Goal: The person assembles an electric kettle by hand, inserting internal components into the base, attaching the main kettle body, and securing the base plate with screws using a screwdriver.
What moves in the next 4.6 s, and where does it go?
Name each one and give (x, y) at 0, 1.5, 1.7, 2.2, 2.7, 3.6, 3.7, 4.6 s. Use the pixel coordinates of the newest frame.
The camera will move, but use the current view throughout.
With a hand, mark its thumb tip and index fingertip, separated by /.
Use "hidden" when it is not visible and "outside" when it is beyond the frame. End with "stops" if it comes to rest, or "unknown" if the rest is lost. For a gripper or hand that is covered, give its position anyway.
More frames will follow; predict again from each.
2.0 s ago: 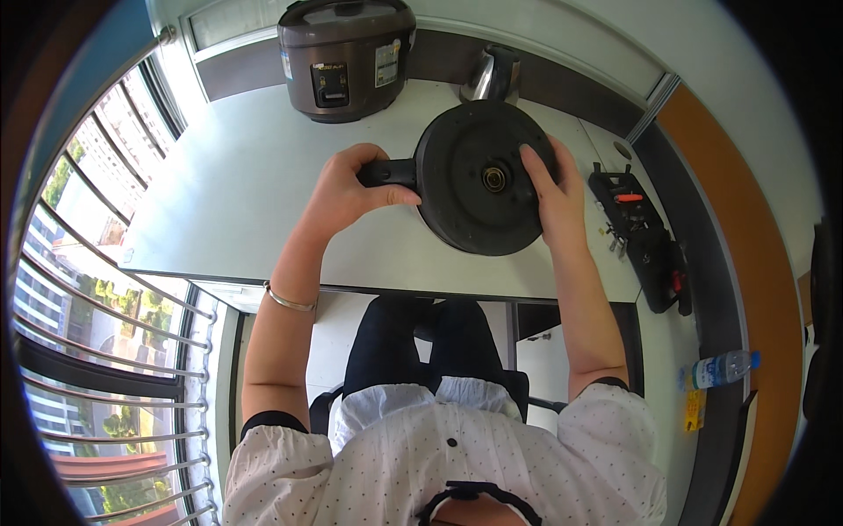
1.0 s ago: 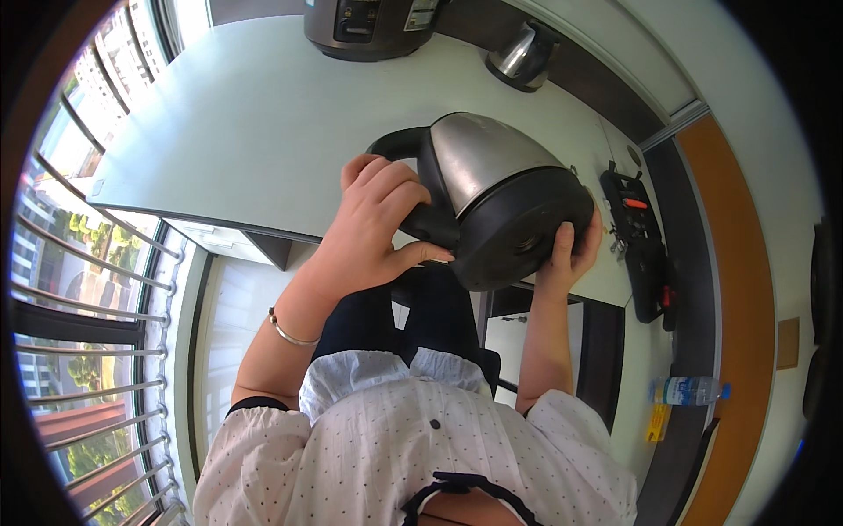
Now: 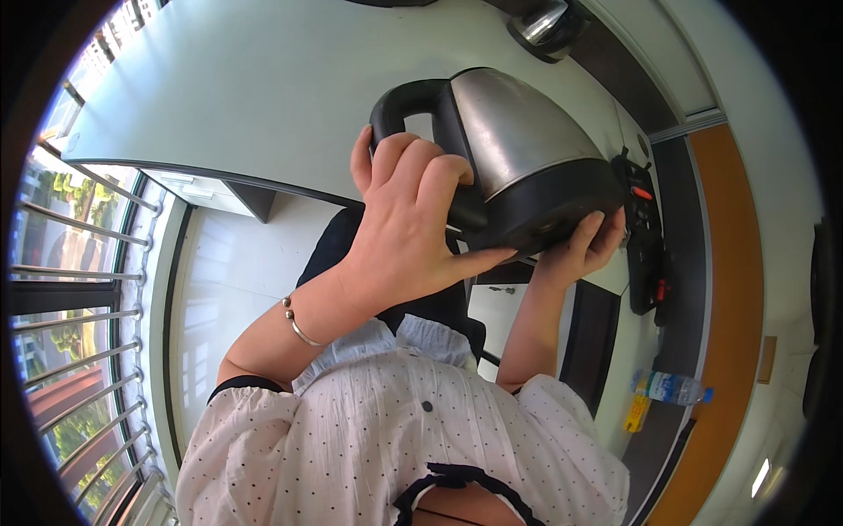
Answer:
steel electric kettle with black base: (527, 160) (479, 140) (474, 133) (485, 122) (495, 122) (499, 119) (498, 122) (466, 129)
left hand: (494, 245)/(465, 177) (389, 174)/(376, 105) (387, 160)/(376, 107) (408, 125)/(399, 99) (433, 130)/(413, 104) (443, 133)/(413, 103) (444, 137)/(411, 104) (372, 181)/(374, 109)
right hand: (597, 214)/(612, 193) (515, 156)/(565, 140) (509, 145)/(566, 130) (554, 151)/(569, 114) (577, 139)/(568, 105) (580, 133)/(567, 103) (578, 136)/(567, 106) (502, 181)/(546, 157)

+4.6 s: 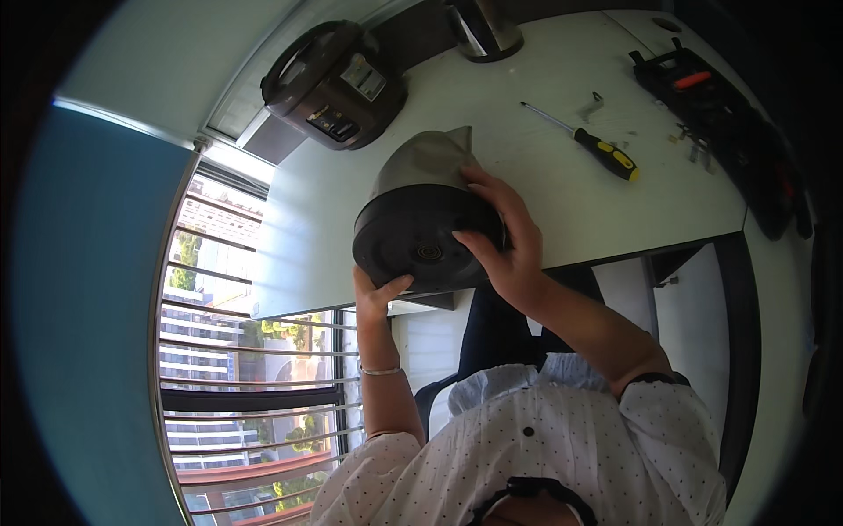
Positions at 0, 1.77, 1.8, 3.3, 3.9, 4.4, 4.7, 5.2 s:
steel electric kettle with black base: (428, 210) (450, 184) (450, 184) (434, 182) (439, 171) (428, 172) (425, 176) (423, 179)
left hand: (407, 278)/(390, 231) (425, 214)/(403, 190) (425, 214)/(403, 188) (404, 224)/(395, 190) (407, 210)/(398, 179) (393, 209)/(394, 187) (392, 216)/(392, 190) (391, 217)/(393, 193)
right hand: (459, 233)/(475, 187) (496, 149)/(495, 129) (496, 149)/(495, 129) (469, 148)/(483, 122) (474, 133)/(487, 114) (454, 132)/(474, 112) (450, 138)/(471, 113) (451, 141)/(471, 114)

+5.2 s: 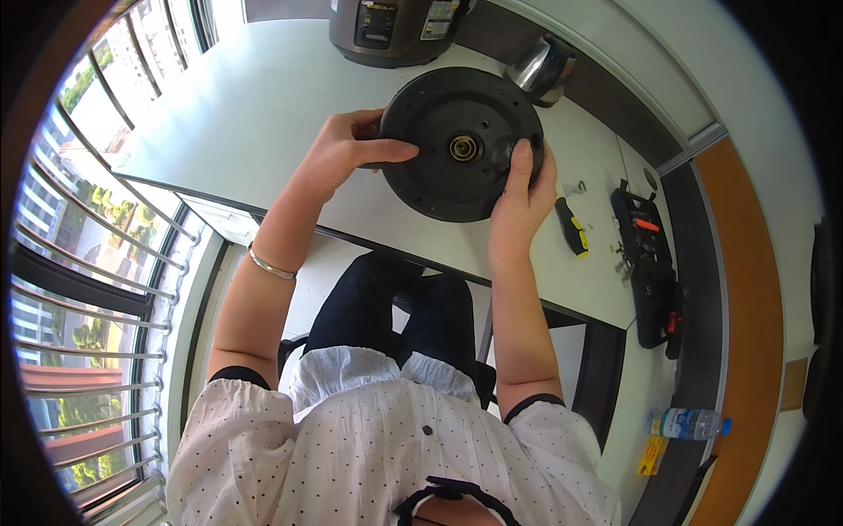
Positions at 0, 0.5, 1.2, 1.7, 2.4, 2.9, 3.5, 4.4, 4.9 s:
left hand: (411, 151)/(410, 129) (411, 153)/(408, 132) (417, 148)/(413, 125) (422, 147)/(416, 124) (437, 126)/(411, 130) (432, 123)/(410, 136) (435, 127)/(414, 137) (433, 132)/(411, 137) (429, 146)/(411, 135)
right hand: (525, 143)/(531, 133) (524, 148)/(532, 135) (521, 129)/(534, 123) (508, 120)/(523, 116) (510, 114)/(525, 112) (510, 110)/(526, 109) (512, 114)/(525, 113) (511, 120)/(522, 116) (508, 124)/(520, 118)

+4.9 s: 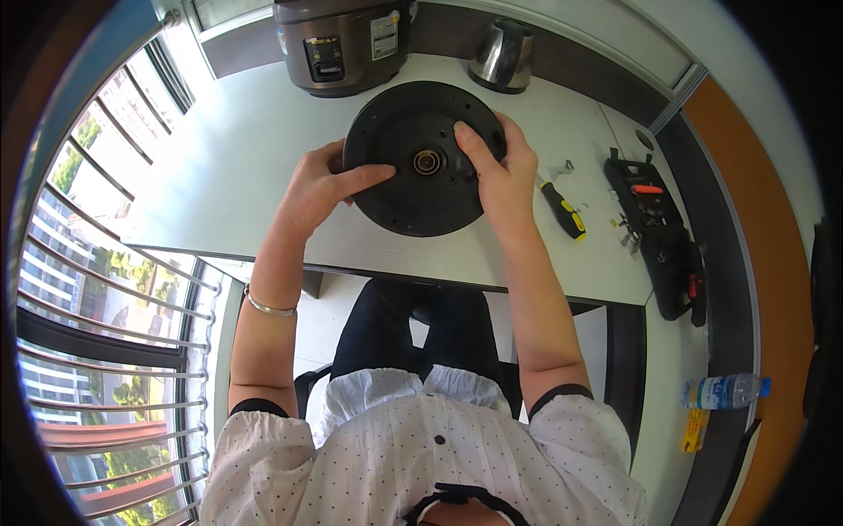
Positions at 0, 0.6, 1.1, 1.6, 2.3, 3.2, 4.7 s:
right hand: (459, 125)/(478, 115) (464, 125)/(481, 109) (460, 172)/(485, 111) (461, 167)/(484, 114) (453, 152)/(480, 112) (461, 139)/(490, 111) (466, 147)/(490, 118)

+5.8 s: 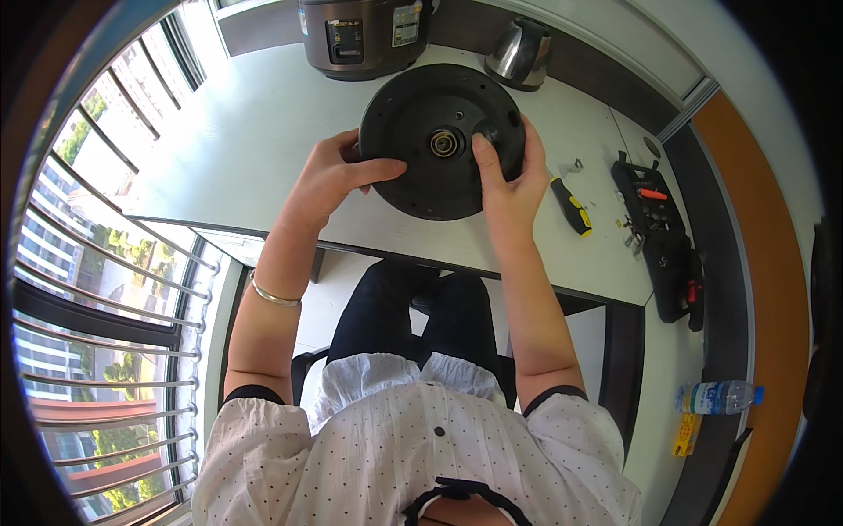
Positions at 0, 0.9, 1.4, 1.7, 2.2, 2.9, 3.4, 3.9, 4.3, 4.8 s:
left hand: (404, 167)/(390, 151) (409, 166)/(394, 150) (409, 172)/(396, 147) (408, 176)/(396, 145) (406, 175)/(395, 141) (397, 156)/(380, 145) (397, 158)/(381, 140) (398, 161)/(378, 138) (404, 158)/(381, 136) (410, 157)/(386, 138)
right hand: (476, 138)/(511, 114) (499, 138)/(515, 115) (500, 144)/(509, 123) (499, 146)/(508, 125) (495, 147)/(506, 123) (482, 108)/(485, 102) (484, 112)/(486, 109) (481, 117)/(487, 110) (487, 114)/(487, 111) (474, 112)/(486, 114)

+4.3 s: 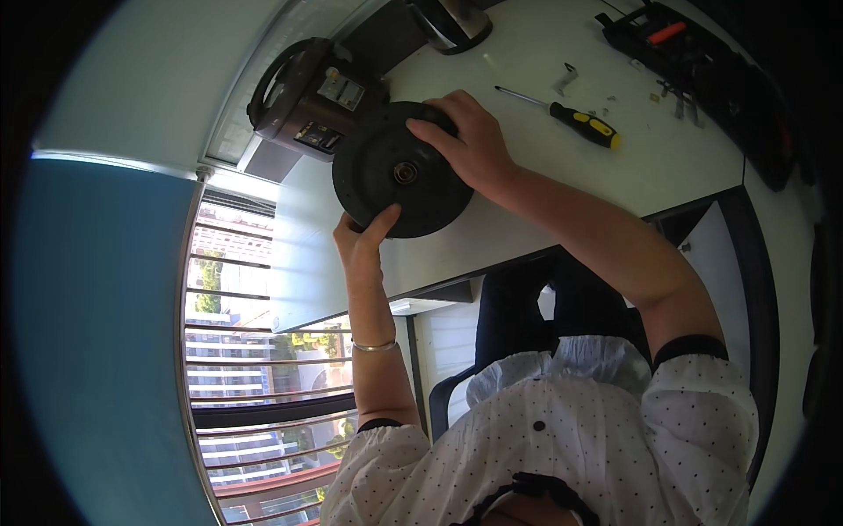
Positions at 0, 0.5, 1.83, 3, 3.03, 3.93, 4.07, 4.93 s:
left hand: (396, 208)/(380, 197) (398, 204)/(383, 196) (407, 216)/(389, 202) (411, 215)/(391, 199) (411, 214)/(391, 198) (404, 209)/(386, 201) stops

